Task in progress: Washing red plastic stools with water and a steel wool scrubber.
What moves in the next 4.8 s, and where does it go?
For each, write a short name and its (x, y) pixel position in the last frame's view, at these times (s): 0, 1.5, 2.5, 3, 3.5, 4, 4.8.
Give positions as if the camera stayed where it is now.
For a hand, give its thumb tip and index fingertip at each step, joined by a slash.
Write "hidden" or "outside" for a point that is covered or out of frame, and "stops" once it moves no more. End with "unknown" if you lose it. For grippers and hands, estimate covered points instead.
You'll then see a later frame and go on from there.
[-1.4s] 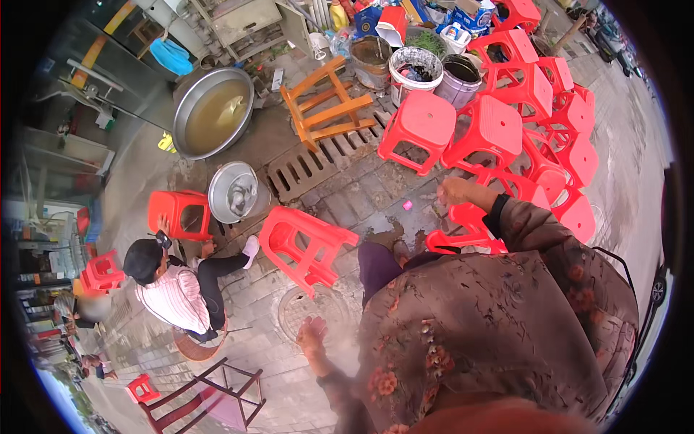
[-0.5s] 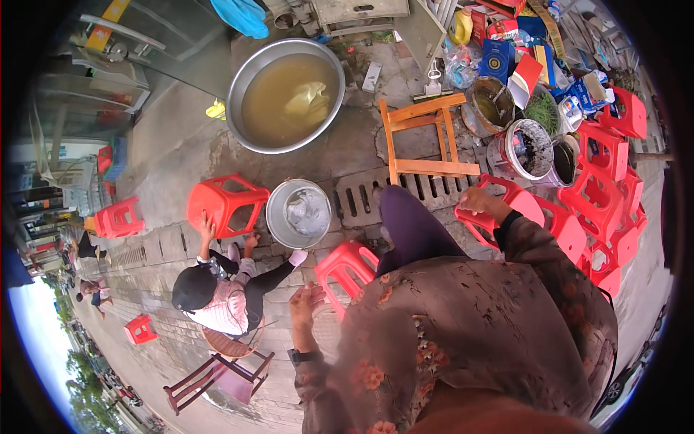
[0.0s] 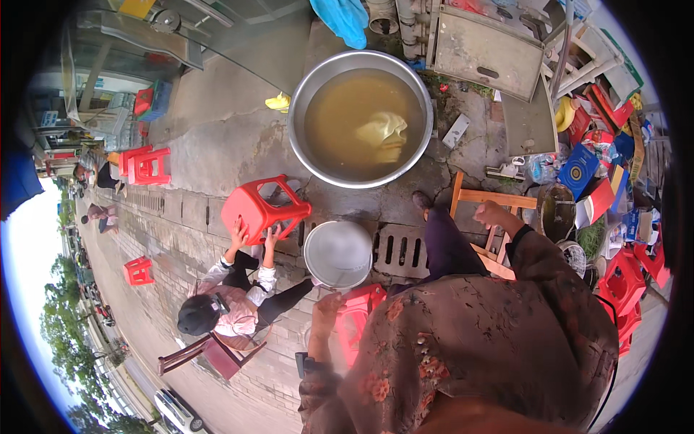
red plastic stool: (358, 317) (358, 317) (358, 317) (358, 317) (361, 318) (363, 319) (375, 313)
left hand: (340, 296)/(341, 295) (473, 255)/(469, 253) (405, 325)/(411, 321) (375, 305)/(377, 306) (365, 304)/(361, 310) (353, 314)/(358, 314) (369, 306)/(377, 311)
right hand: (475, 219)/(478, 220) (500, 160)/(506, 168) (396, 190)/(400, 189) (366, 244)/(360, 239) (363, 242)/(362, 237) (354, 250)/(353, 251) (361, 297)/(355, 300)

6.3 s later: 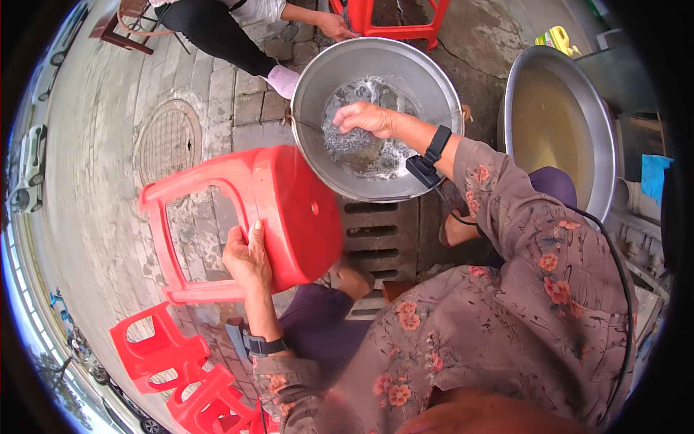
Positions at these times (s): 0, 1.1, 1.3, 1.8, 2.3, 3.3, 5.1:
red plastic stool: (247, 225) (248, 231) (253, 222) (245, 230) (233, 233) (217, 217) (213, 280)
steel wool scrubber: (349, 138) (340, 137) (339, 136) (223, 171) (233, 194) (330, 138) (199, 274)
left hand: (255, 221)/(251, 235) (206, 247)/(217, 242) (205, 241)/(217, 236) (193, 259)/(201, 249) (178, 263)/(186, 251) (163, 276)/(169, 258) unknown
right hand: (340, 130)/(333, 129) (365, 119)/(363, 114) (347, 141)/(343, 139) (229, 185)/(218, 170) (245, 207)/(231, 193) (321, 135)/(314, 130) (203, 279)/(206, 271)

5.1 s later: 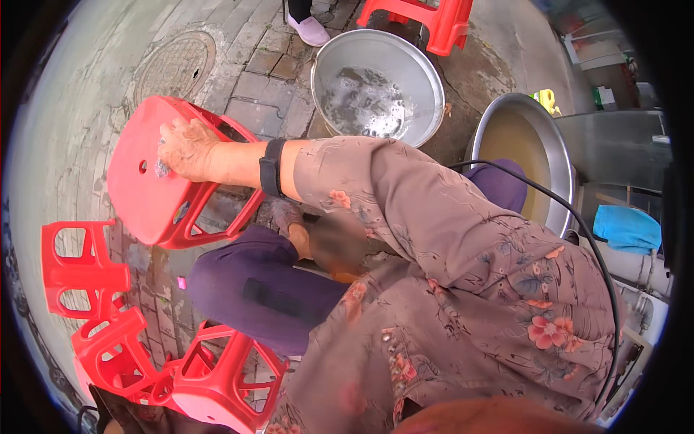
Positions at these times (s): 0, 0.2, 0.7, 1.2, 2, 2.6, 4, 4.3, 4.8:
red plastic stool: (182, 174) (182, 174) (182, 174) (182, 174) (165, 181) (177, 171) (216, 133) stops
steel wool scrubber: (164, 166) (155, 177) (165, 165) (225, 124) (144, 145) (280, 85) (227, 94) (231, 105) (227, 144)
right hand: (166, 171)/(171, 167) (162, 174)/(165, 171) (175, 170)/(174, 167) (226, 108)/(228, 102) (148, 147)/(152, 147) (283, 86)/(280, 77) (235, 91)/(229, 86) (245, 104)/(237, 99) (243, 140)/(235, 132)

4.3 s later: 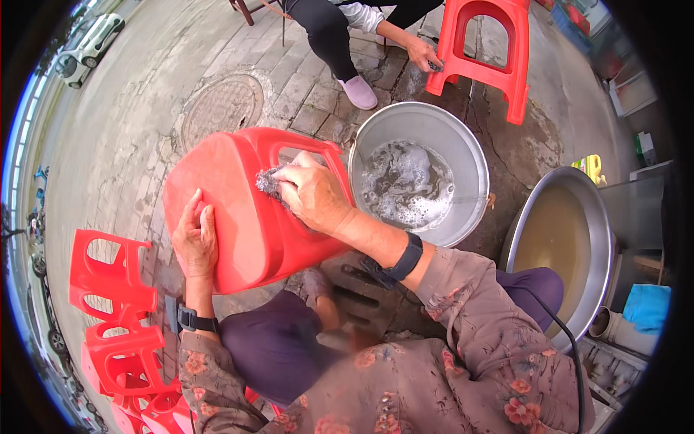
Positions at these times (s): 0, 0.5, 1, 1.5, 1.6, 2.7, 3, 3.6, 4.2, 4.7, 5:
red plastic stool: (256, 208) (254, 211) (248, 212) (258, 231) (255, 236) (256, 239) (254, 247) stops
steel wool scrubber: (270, 183) (263, 229) (278, 228) (279, 290) (275, 301) (404, 210) (381, 204) (313, 186) (332, 240) (332, 260) (327, 214)
left hand: (207, 208)/(196, 192) (191, 208)/(182, 195) (166, 225)/(162, 214) (155, 246)/(154, 240) (149, 252)/(152, 246) (152, 278)/(158, 272) (166, 312)/(171, 306) (162, 274)/(169, 267) (157, 260)/(159, 256) stops
right hand: (285, 184)/(277, 177) (279, 226)/(271, 218) (286, 232)/(285, 224) (282, 292)/(272, 281) (280, 300)/(270, 293) (393, 199)/(396, 191) (390, 194)/(391, 186) (322, 212)/(323, 204) (333, 234)/(333, 230) (341, 250)/(342, 247) (335, 217)/(337, 213)

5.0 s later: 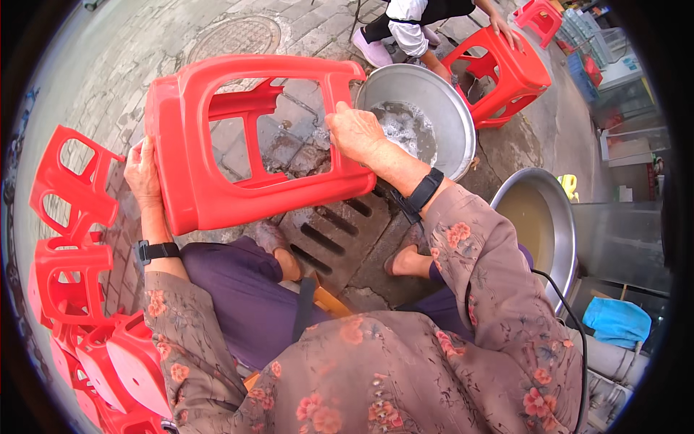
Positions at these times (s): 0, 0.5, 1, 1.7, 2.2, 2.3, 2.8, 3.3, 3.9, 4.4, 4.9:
red plastic stool: (252, 143) (252, 143) (252, 141) (251, 137) (253, 139) (252, 142) (243, 147) (239, 150) (238, 147) (235, 153) (240, 145)
steel wool scrubber: (330, 130) (345, 125) (350, 134) (350, 128) (356, 136) (351, 104) (338, 85) (330, 114) (319, 144) (323, 88) (348, 115)
left hand: (147, 137)/(150, 140) (149, 136)/(151, 137) (150, 132)/(151, 134) (156, 129)/(155, 131) (153, 135)/(155, 136) (149, 137)/(152, 137) (139, 164)/(146, 165) (137, 165)/(145, 166) (164, 146)/(126, 133) (156, 170)/(121, 143) (245, 145)/(223, 136)
right hand: (337, 134)/(339, 132) (341, 111)/(345, 104) (341, 118)/(343, 109) (343, 115)/(349, 107) (350, 125)/(355, 123) (347, 97)/(349, 94) (338, 83)/(339, 82) (324, 102)/(329, 108) (314, 124)/(321, 126) (320, 92)/(338, 81) (340, 101)/(344, 107)

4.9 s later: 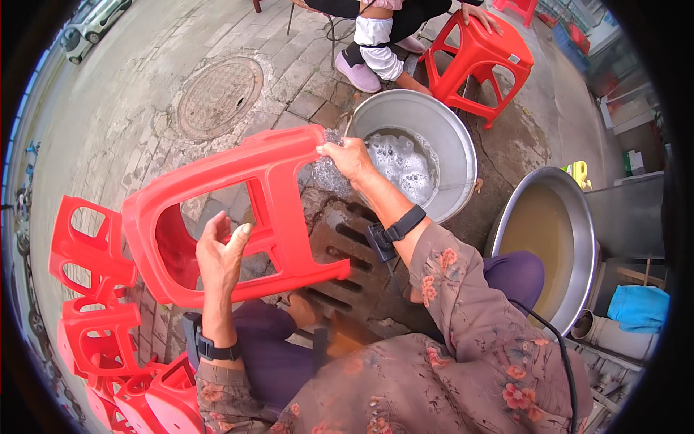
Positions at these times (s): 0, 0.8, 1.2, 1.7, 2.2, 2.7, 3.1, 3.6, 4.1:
red plastic stool: (230, 217) (237, 212) (240, 220) (238, 220) (252, 219) (253, 228) (257, 230) (258, 232) (261, 234)
steel wool scrubber: (329, 163) (319, 162) (313, 162) (352, 198) (381, 219) (372, 207) (395, 201) (401, 205) (389, 186)
left hand: (230, 225)/(210, 216) (287, 213)/(282, 212) (301, 219)/(296, 216) (320, 246)/(315, 239) (334, 246)/(329, 239) (345, 242)/(338, 236) (351, 243)/(343, 238) (355, 247)/(347, 240) (358, 252)/(350, 244)
right hand: (317, 151)/(324, 154) (383, 186)/(382, 178) (320, 153)/(315, 144) (350, 183)/(352, 180) (378, 200)/(378, 198) (378, 203)/(373, 200) (400, 194)/(389, 194) (400, 199)/(387, 196) (387, 180)/(382, 170)

